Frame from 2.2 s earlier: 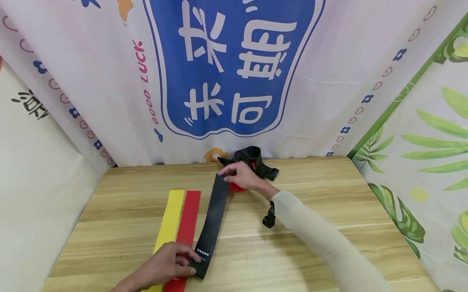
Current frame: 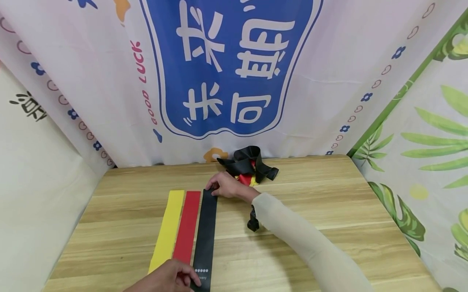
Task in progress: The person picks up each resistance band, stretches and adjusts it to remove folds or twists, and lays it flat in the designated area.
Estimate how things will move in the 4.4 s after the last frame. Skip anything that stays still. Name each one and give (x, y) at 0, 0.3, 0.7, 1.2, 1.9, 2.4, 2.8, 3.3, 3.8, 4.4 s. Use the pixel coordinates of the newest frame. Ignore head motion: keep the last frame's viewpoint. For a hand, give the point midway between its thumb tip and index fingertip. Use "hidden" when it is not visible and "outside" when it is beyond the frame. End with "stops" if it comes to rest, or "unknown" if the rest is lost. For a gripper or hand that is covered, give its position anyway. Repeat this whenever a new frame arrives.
red resistance band: (245, 178) (245, 178) (245, 178) (245, 178) (245, 178) (237, 184) stops
left hand: (191, 287) (190, 287) (192, 272) (196, 237) (202, 200) (211, 189) (221, 186) (226, 185) stops
right hand: (203, 192) (203, 192) (204, 189) (215, 181) (234, 180) (239, 181) (238, 182) (238, 181) (238, 179) (237, 175)

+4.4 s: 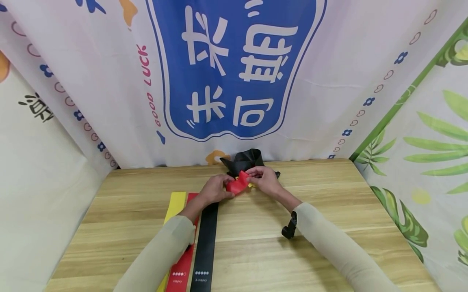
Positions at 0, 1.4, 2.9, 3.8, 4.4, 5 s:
red resistance band: (239, 184) (241, 171) (246, 160) (247, 155) (250, 157) (252, 173)
left hand: (228, 188) (230, 166) (241, 140) (230, 136) (229, 137) (231, 159)
right hand: (239, 177) (240, 176) (240, 158) (244, 152) (247, 146) (247, 166)

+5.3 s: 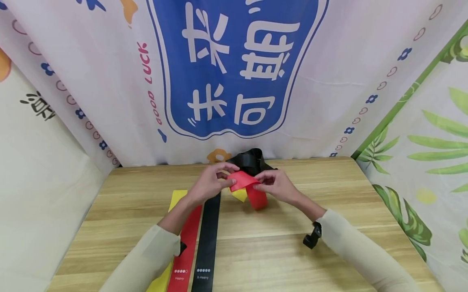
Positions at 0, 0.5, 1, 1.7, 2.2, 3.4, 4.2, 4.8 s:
red resistance band: (254, 191) (254, 210) (258, 216) (258, 221) (259, 224) (246, 232) (240, 226) (232, 234)
left hand: (231, 176) (229, 199) (230, 210) (228, 221) (226, 231) (221, 262) (220, 266) (219, 277)
right hand: (247, 184) (245, 204) (250, 208) (252, 187) (250, 187) (248, 183) (246, 177) (231, 185)

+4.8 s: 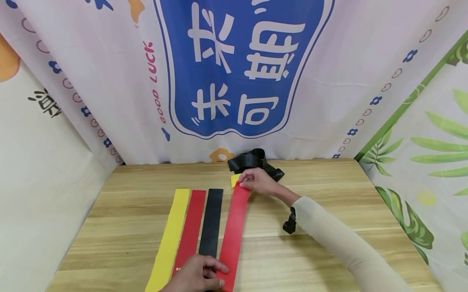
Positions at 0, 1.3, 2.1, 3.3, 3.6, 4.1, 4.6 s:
left hand: (221, 275) (222, 283) (224, 278) (222, 286) (221, 287) (218, 275) (212, 233)
right hand: (233, 185) (226, 190) (226, 187) (224, 189) (225, 188) (228, 188) (234, 187)

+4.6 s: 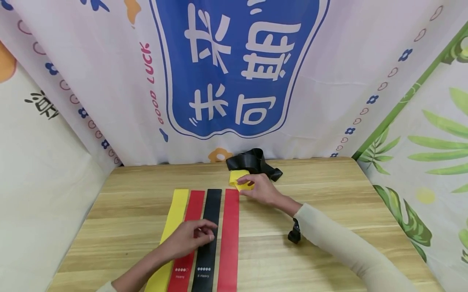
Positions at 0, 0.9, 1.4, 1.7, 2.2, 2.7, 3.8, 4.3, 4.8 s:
yellow resistance band: (241, 180) (244, 181) (244, 181) (244, 181) (244, 181) (245, 181) (247, 185) stops
left hand: (210, 233) (203, 193) (215, 184) (222, 181) (231, 179) (232, 177) (233, 177) (232, 180) (230, 182)
right hand: (233, 187) (247, 183) (250, 182) (250, 182) (250, 182) (251, 183) (254, 183) (256, 187) (258, 190)

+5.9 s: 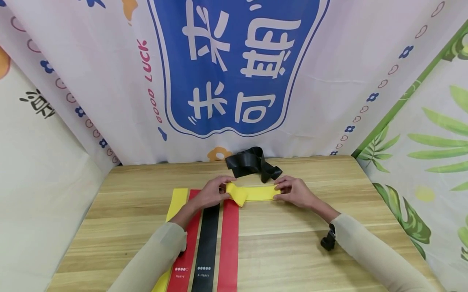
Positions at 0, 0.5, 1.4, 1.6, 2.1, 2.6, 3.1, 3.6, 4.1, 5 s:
yellow resistance band: (252, 193) (261, 194) (276, 199) (276, 200) (280, 199) (280, 199) (280, 201) stops
left hand: (228, 187) (236, 187) (251, 198) (251, 200) (253, 199) (252, 201) (251, 198) (250, 194) (248, 200) (246, 202)
right hand: (268, 194) (278, 192) (293, 196) (294, 197) (298, 196) stops

